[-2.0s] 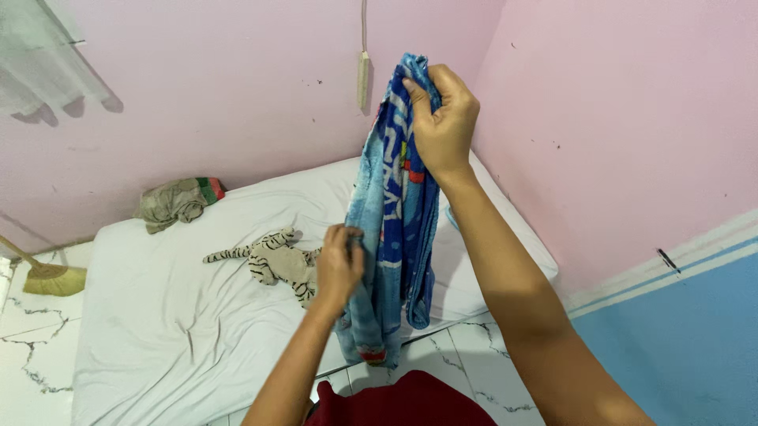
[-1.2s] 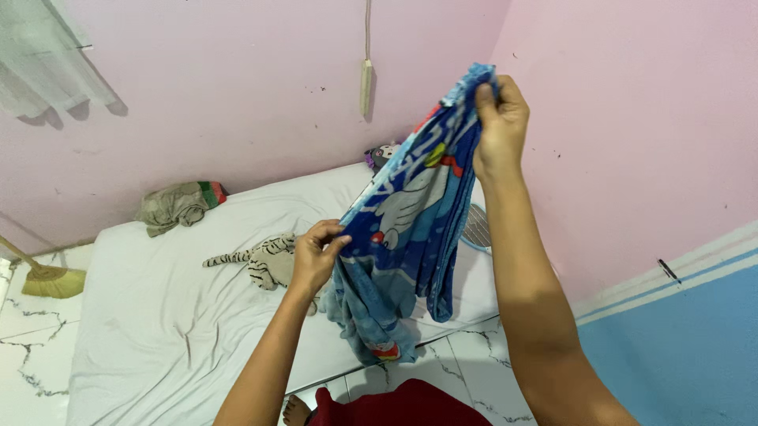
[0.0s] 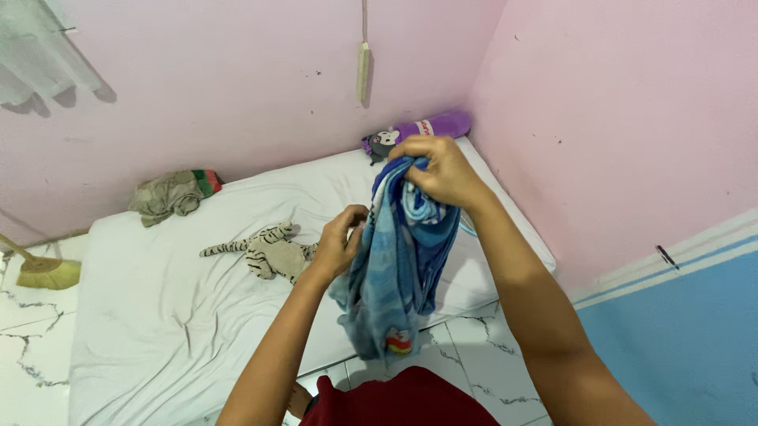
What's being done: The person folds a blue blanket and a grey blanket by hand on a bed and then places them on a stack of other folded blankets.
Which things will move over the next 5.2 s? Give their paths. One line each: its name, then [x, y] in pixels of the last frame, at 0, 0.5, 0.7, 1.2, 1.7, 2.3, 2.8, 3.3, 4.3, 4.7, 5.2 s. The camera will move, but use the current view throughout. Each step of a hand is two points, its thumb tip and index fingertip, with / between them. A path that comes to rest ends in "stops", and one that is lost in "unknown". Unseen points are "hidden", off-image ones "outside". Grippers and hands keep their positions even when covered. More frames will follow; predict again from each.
blue cartoon blanket: [397, 251] [414, 222] [411, 210] [415, 178] [406, 207] [412, 193] [395, 161] [398, 159] [435, 158] [461, 156] [483, 152]
left hand: [364, 226]/[368, 211] [382, 247]/[386, 238] [375, 268]/[375, 260] [307, 306]/[305, 304] [176, 290]/[179, 297] [290, 349]/[280, 345] [286, 316]/[244, 322] [365, 309]/[348, 313] [289, 303]/[274, 296] [324, 330]/[324, 334] [347, 355]/[356, 342]
right hand: [404, 172]/[392, 161] [445, 112]/[440, 106] [466, 76]/[468, 76] [577, 0]/[575, 2] [550, 27]/[558, 43] [473, 23]/[479, 31] unknown

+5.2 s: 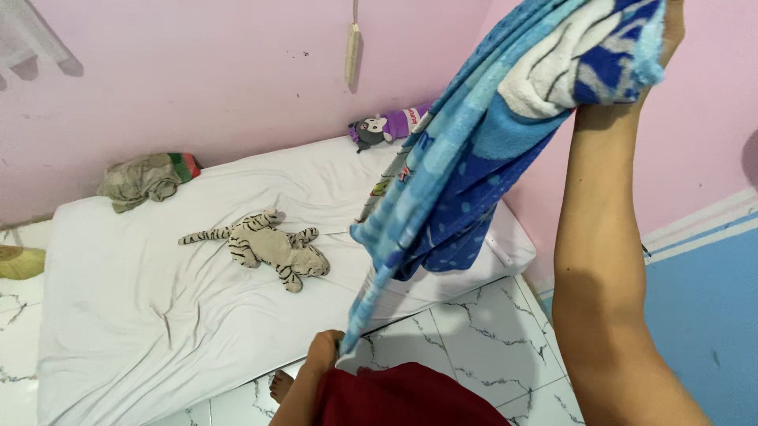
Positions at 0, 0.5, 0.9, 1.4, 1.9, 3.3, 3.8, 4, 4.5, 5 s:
blue cartoon blanket: [480, 142] [510, 151] [505, 170] [346, 237] [342, 248] [348, 287] [352, 297] [352, 259] [389, 225] [407, 222]
left hand: [335, 347]/[345, 333] [335, 318]/[341, 274] [320, 315]/[319, 304] [42, 287]/[35, 283] outside [335, 238]/[340, 240] [338, 230]/[347, 232] [274, 235]/[272, 231] [309, 294]/[291, 276] [289, 281]/[285, 274]
right hand: outside/[624, 10] [667, 7]/[666, 12] [657, 10]/[663, 6] [540, 137]/[542, 136] [546, 160]/[549, 162] [356, 235]/[355, 223] [356, 243]/[347, 213] [382, 204]/[371, 177] [441, 138]/[445, 102] [486, 128]/[493, 101]

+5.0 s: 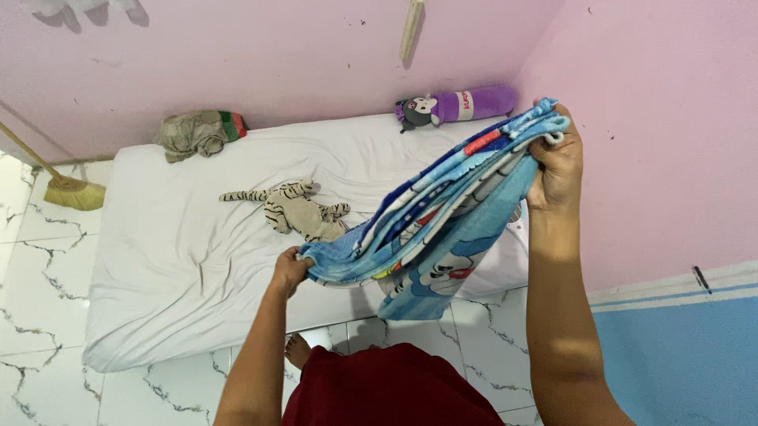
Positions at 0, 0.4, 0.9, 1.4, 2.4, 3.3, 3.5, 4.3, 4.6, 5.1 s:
blue cartoon blanket: [432, 219] [385, 214] [435, 161] [415, 258] [418, 242] [443, 256] [444, 260] [485, 270] [517, 318] outside
left hand: [309, 258]/[306, 250] [185, 163]/[189, 158] [280, 103]/[287, 97] [308, 289]/[317, 282] [355, 262]/[342, 256] [405, 244]/[403, 246] [421, 263]/[413, 259] [458, 264]/[446, 254] [502, 293]/[498, 286] [593, 361]/[608, 378]
right hand: [533, 134]/[547, 105] [584, 166]/[593, 147] [626, 124]/[637, 113] [519, 304]/[522, 300] [425, 273]/[435, 264] [454, 292]/[458, 295] [461, 292]/[457, 306] [497, 275]/[521, 279] [536, 336]/[562, 333] outside

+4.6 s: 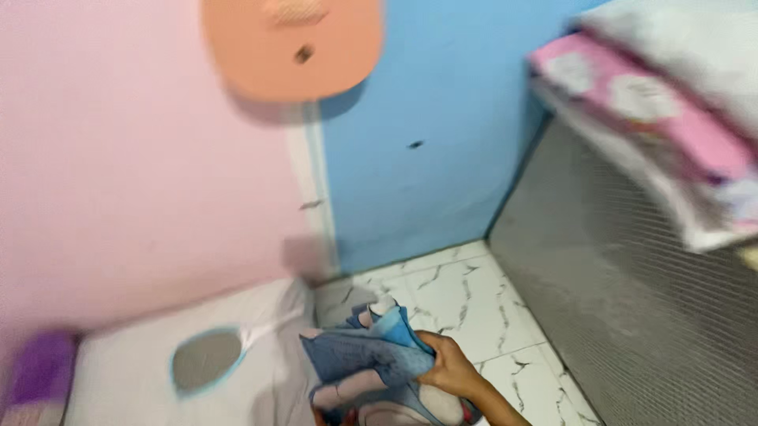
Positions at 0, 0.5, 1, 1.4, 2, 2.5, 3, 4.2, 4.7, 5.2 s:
blue cartoon blanket: [379, 373] [520, 319] [724, 328] outside outside [755, 56] outside outside hidden hidden
left hand: [345, 376]/[332, 368] [420, 307]/[427, 288] [566, 280]/[555, 252] [692, 116]/[680, 62] [691, 70]/[633, 82] [712, 60]/[665, 87] outside [609, 65]/[573, 50] [367, 190]/[317, 181] outside
right hand: [411, 379]/[402, 343] [643, 355]/[671, 312] outside outside outside outside outside [661, 34]/[673, 13] [400, 191]/[398, 162] [259, 398]/[243, 377]

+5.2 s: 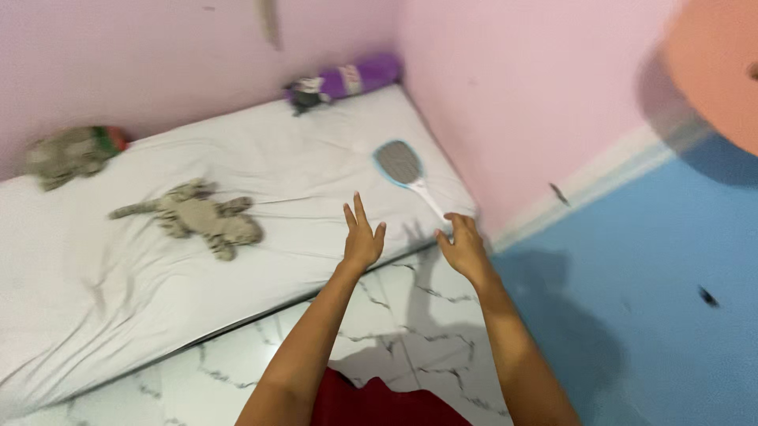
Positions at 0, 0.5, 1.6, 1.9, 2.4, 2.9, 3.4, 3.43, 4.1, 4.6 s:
grey blanket with red and green stripes: [73, 155] [73, 155] [73, 155] [73, 155] [73, 155] [73, 155] [73, 155] [84, 142] [89, 155] outside
left hand: [382, 225]/[352, 194] [257, 244]/[211, 226] [160, 272]/[106, 281] [119, 278]/[67, 280] [69, 264]/[24, 256] [77, 224]/[41, 220] [101, 225]/[75, 229] [103, 226]/[77, 229] [119, 235]/[103, 244] [34, 246]/[39, 269]
right hand: [437, 233]/[447, 217] [299, 223]/[306, 209] [164, 211]/[167, 201] [135, 222]/[141, 212] [116, 197]/[121, 189] [117, 157]/[123, 155] [142, 174]/[139, 158] [141, 174]/[138, 156] [148, 187]/[150, 184] [67, 242]/[66, 243]

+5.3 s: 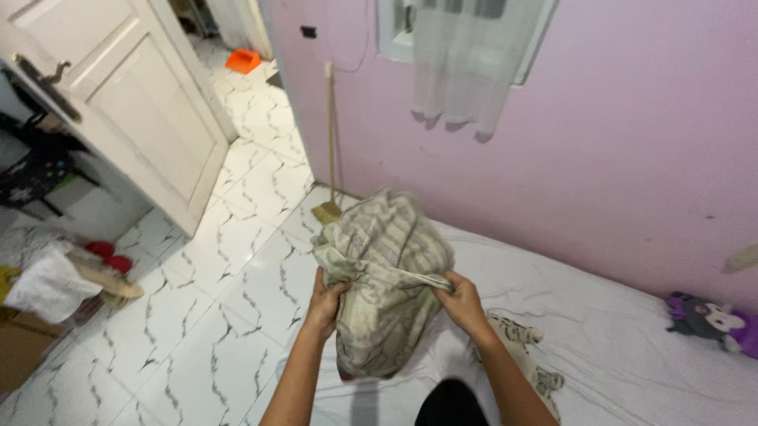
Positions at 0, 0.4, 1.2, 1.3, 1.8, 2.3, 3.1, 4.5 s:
grey blanket with red and green stripes: [381, 284] [456, 400] [488, 406] [478, 420] outside outside outside outside
left hand: [345, 287]/[334, 266] [464, 324]/[455, 299] [345, 398]/[351, 382] [329, 398]/[334, 381] outside unknown
right hand: [433, 289]/[432, 282] [460, 316]/[454, 306] [564, 300]/[578, 301] [552, 306]/[566, 307] outside/[444, 409] [419, 369]/[410, 362] outside outside

